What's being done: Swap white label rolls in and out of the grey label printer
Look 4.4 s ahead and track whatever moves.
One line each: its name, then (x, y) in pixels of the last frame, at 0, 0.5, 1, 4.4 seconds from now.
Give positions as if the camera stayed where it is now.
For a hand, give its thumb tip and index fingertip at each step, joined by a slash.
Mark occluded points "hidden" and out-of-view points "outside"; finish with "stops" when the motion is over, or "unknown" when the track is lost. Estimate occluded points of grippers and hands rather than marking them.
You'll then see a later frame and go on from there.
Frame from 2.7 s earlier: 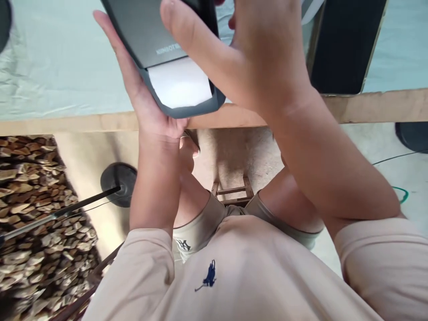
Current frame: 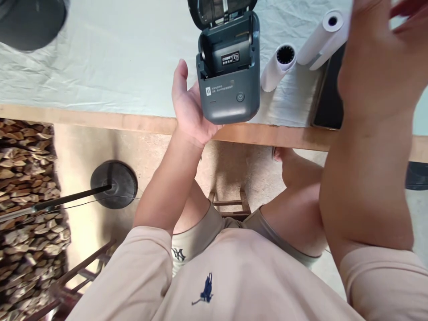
grey label printer: (227, 67) (234, 69) (243, 82) (241, 73)
thick white label roll with narrow core: (322, 39) (294, 40) (261, 41) (301, 54)
left hand: (186, 61)/(235, 52) (187, 58)/(226, 56) (197, 59)/(231, 72) (198, 57)/(238, 68)

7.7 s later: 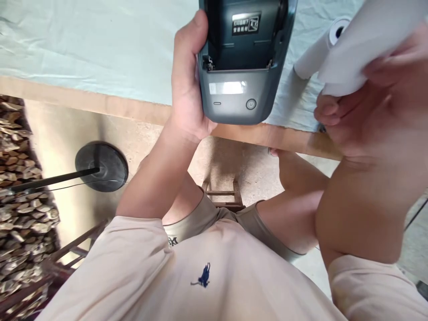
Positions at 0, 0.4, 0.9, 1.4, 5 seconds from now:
grey label printer: (244, 58) (259, 57) (255, 59) (249, 72) (233, 55)
thin white label roll with wide black core: (371, 45) (380, 31) (365, 30) (291, 41) (283, 81)
left hand: (207, 6)/(252, 24) (224, 20)/(276, 38) (226, 17)/outside (238, 31)/(274, 15) (193, 20)/(231, 28)
right hand: (354, 81)/(353, 39) (378, 46)/(372, 18) (384, 7)/outside (295, 70)/(292, 22) (278, 94)/(290, 44)

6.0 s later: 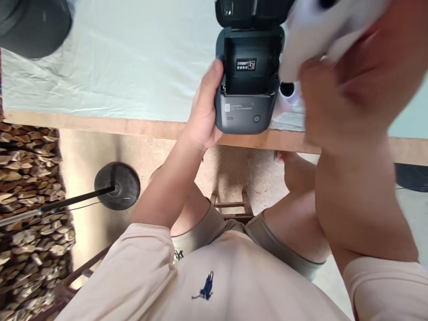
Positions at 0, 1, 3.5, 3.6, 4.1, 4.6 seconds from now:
grey label printer: (247, 76) (256, 84) (249, 78) (249, 78) (248, 80) (251, 83)
thin white label roll with wide black core: (286, 96) (286, 96) (286, 96) (286, 96) (288, 106) (273, 101)
thick white label roll with narrow core: (324, 27) (252, 116) (321, 60) (319, 59) (319, 59) hidden
left hand: (219, 62)/(243, 54) (242, 92)/(253, 64) (221, 64)/(254, 56) (222, 65)/(255, 55) (222, 64)/(251, 65) (230, 68)/(252, 71)
right hand: (297, 82)/outside (285, 73)/(304, 7) (321, 63)/(346, 9) (329, 59)/(345, 7) (300, 106)/(287, 87) unknown

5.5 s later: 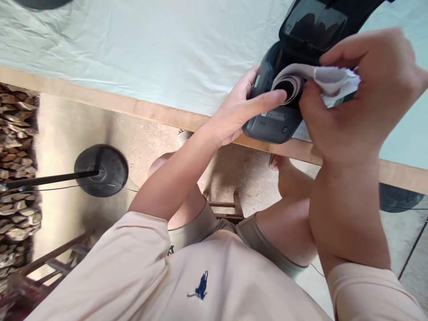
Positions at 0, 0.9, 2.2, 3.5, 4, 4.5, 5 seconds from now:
grey label printer: (278, 98) (283, 92) (278, 95) (283, 86) (285, 92) (283, 105) (287, 85)
thin white label roll with wide black core: (298, 86) (302, 78) (306, 81) (295, 73) (303, 71) (307, 79) (288, 90)
left hand: (284, 88)/(289, 72) (288, 85)/(296, 73) (273, 64)/(292, 71) (257, 53)/(278, 81) (270, 64)/(302, 54) (276, 65)/(296, 68) (274, 62)/(302, 70)
right hand: (305, 94)/(317, 71) (297, 100)/(311, 80) (308, 101)/(311, 72) (309, 84)/(334, 40) (320, 71)/(338, 24) (289, 95)/(313, 56) (282, 115)/(283, 97)

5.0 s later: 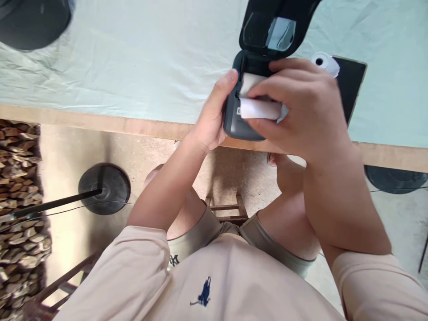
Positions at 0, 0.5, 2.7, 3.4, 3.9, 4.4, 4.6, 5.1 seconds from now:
grey label printer: (254, 89) (262, 89) (250, 83) (260, 94) (263, 97) (243, 87) (234, 85) (237, 84)
thin white label roll with wide black core: (257, 94) (260, 98) (242, 119) (247, 122) (263, 109) (326, 57) (282, 86) (294, 72)
left hand: (237, 71)/(264, 75) (250, 108)/(258, 70) (213, 66)/(262, 73) (227, 76)/(261, 83) (235, 87)/(259, 97) (215, 68)/(258, 81) (207, 66)/(247, 74) (206, 67)/(253, 75)
right hand: (255, 117)/(254, 100) (341, 49)/outside (257, 87)/(284, 26) (279, 101)/(288, 49) (272, 109)/(273, 91) (342, 74)/(348, 21) (283, 89)/(291, 74) (278, 84)/(286, 70)

